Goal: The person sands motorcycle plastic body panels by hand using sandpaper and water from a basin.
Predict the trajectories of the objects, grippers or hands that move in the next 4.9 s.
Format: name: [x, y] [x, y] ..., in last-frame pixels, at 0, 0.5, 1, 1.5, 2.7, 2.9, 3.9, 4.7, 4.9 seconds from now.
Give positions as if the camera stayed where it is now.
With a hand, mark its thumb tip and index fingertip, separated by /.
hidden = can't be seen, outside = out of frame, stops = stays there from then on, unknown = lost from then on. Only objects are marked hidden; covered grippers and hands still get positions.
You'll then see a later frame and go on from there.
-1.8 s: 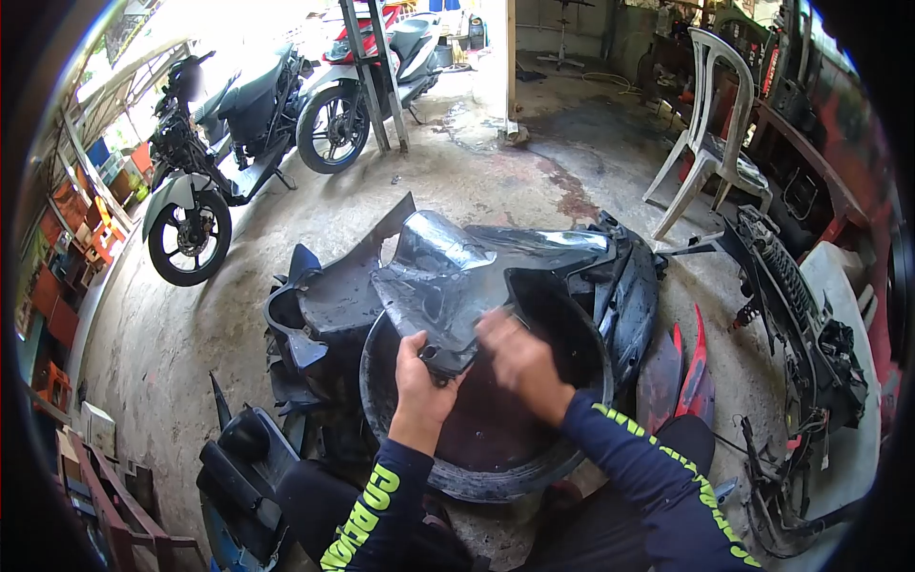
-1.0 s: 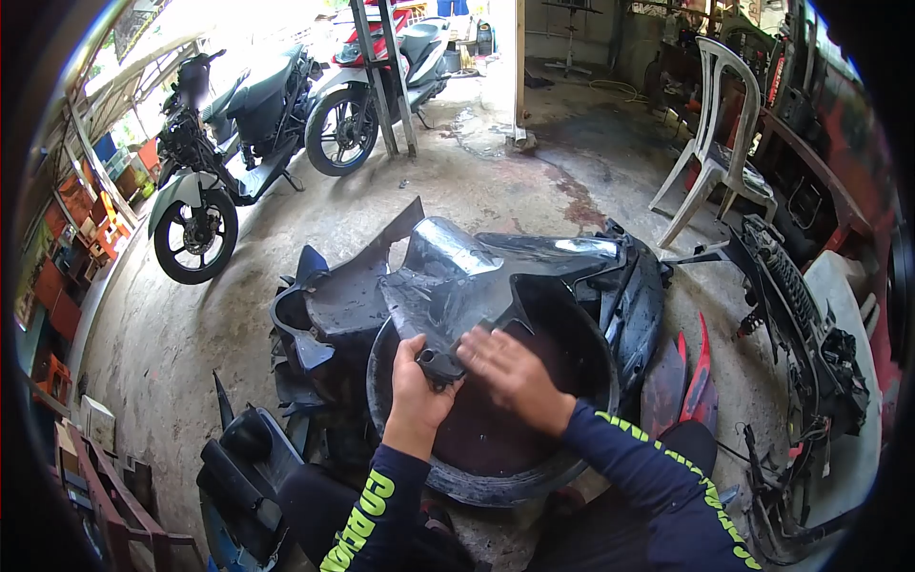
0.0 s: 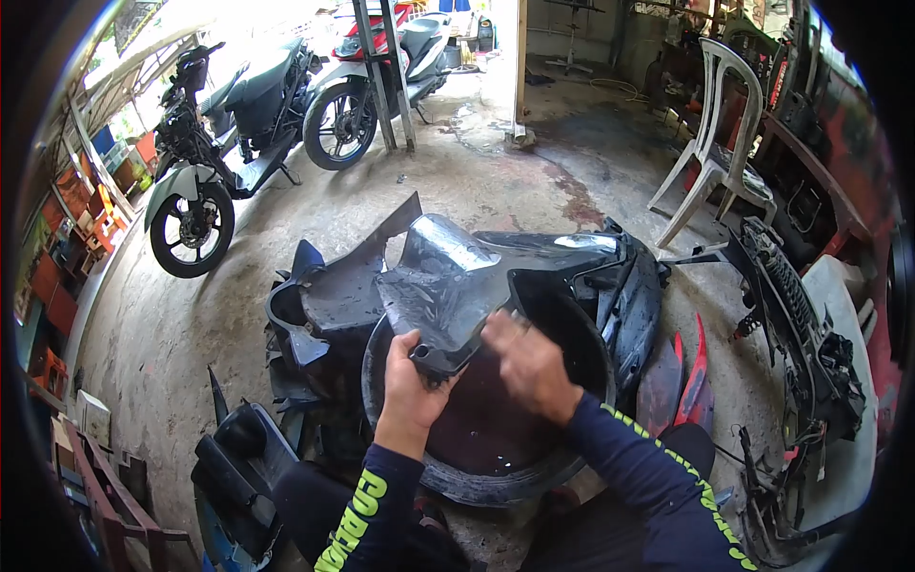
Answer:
small dark piece of sandpaper: [509, 315] [502, 313] [489, 320] [507, 313] [500, 313] [493, 329] [488, 326] [491, 327] [504, 316]
right hand: [507, 356]/[489, 332] [499, 357]/[485, 327] [493, 365]/[475, 336] [503, 350]/[488, 324] [498, 357]/[483, 326] [492, 374]/[472, 342] [489, 366]/[472, 335] [497, 358]/[483, 329] [497, 355]/[487, 323]

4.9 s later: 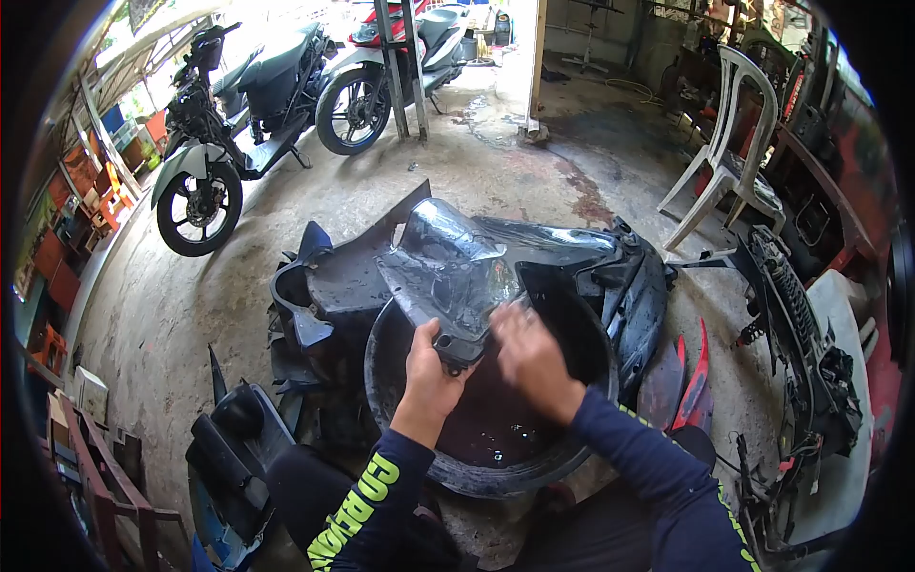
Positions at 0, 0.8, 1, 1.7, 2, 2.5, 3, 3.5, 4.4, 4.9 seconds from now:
small dark piece of sandpaper: [515, 306] [501, 319] [516, 302] [532, 288] [530, 290] [529, 289] [525, 295] [527, 295] [509, 312] [523, 297]
left hand: [432, 317]/[455, 312] [430, 316]/[454, 312] [429, 313]/[454, 309] [432, 315]/[455, 310] [430, 317]/[453, 311] [435, 318]/[456, 311] [427, 311]/[453, 306] [431, 301]/[459, 295] [436, 295]/[464, 287] [438, 298]/[465, 289]
right hand: [505, 345]/[497, 311] [497, 355]/[488, 324] [504, 345]/[496, 311] [519, 317]/[511, 287] [517, 315]/[510, 292] [521, 310]/[514, 290] [512, 330]/[502, 297] [514, 340]/[505, 301] [509, 357]/[491, 321] [515, 337]/[501, 303]

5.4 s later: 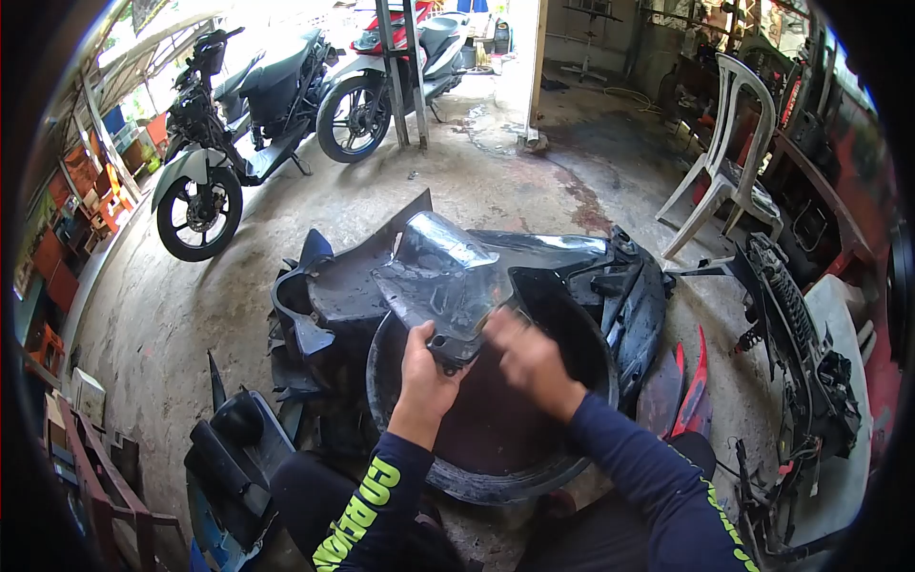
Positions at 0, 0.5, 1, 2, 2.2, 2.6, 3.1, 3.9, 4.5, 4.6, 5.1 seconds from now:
small dark piece of sandpaper: [506, 312] [497, 333] [489, 330] [503, 327] [499, 327] [494, 343] [489, 332] [500, 327] [500, 328] [533, 299] [520, 302]
left hand: [430, 320]/[454, 313] [446, 323]/[474, 314] [448, 321]/[475, 321] [449, 323]/[479, 319] [452, 322]/[481, 317] [451, 324]/[481, 321] [448, 323]/[477, 318] [446, 320]/[479, 318] [442, 311]/[471, 302] [444, 317]/[473, 307] [438, 320]/[466, 308]
right hand: [507, 352]/[493, 322] [496, 371]/[478, 341] [498, 367]/[481, 335] [498, 361]/[489, 326] [493, 364]/[481, 330] [491, 379]/[478, 344] [489, 371]/[473, 336] [493, 373]/[478, 334] [501, 370]/[481, 335] [525, 329]/[513, 293] [519, 338]/[503, 305]

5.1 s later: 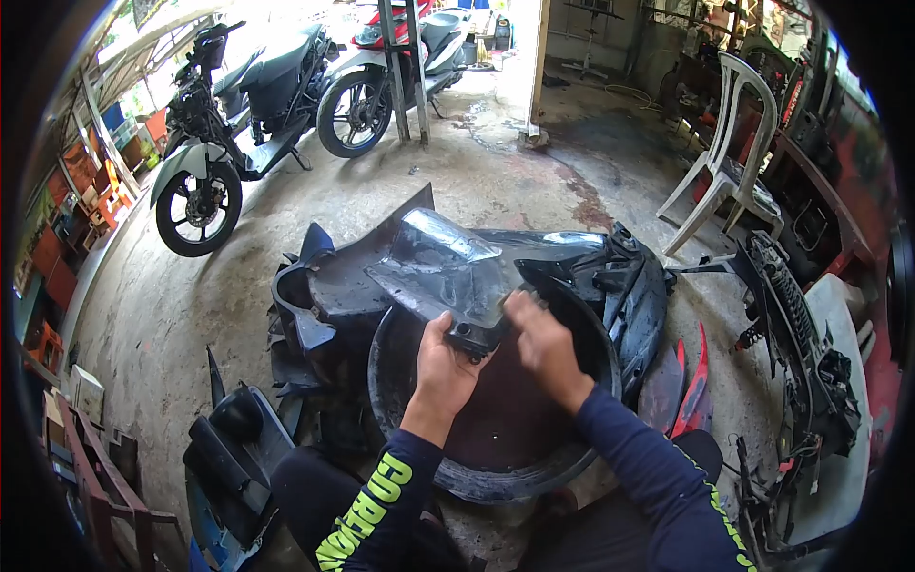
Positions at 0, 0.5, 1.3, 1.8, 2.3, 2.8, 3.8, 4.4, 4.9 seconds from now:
small dark piece of sandpaper: [526, 296] [504, 314] [521, 338] [529, 349] [485, 371] [514, 354] hidden hidden hidden
left hand: [444, 314]/[471, 302] [451, 316]/[483, 313] [448, 338]/[462, 334] [443, 328]/[462, 324] [441, 312]/[461, 309] [434, 309]/[458, 304] [440, 317]/[460, 311] [435, 316]/[457, 315] [440, 325]/[463, 322]
right hand: [525, 332]/[509, 299] [508, 347]/[491, 315] [554, 378]/[555, 379] [530, 337]/[529, 330] [496, 377]/[472, 321] [518, 355]/[499, 304] [505, 376]/[504, 312] [501, 379]/[491, 321] [523, 346]/[522, 288]

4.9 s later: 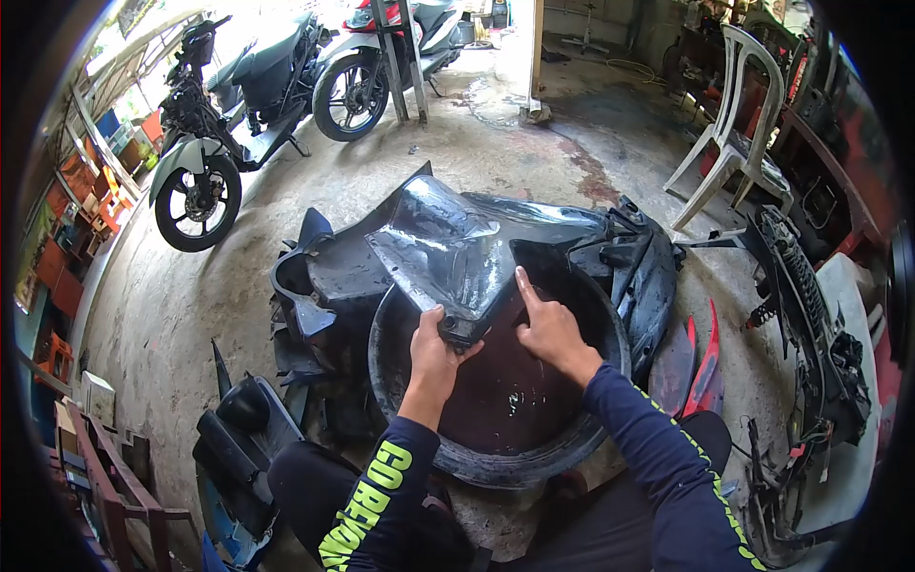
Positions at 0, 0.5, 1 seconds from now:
right hand: [527, 325]/[524, 264] [509, 352]/[501, 293] [480, 332]/[464, 319]

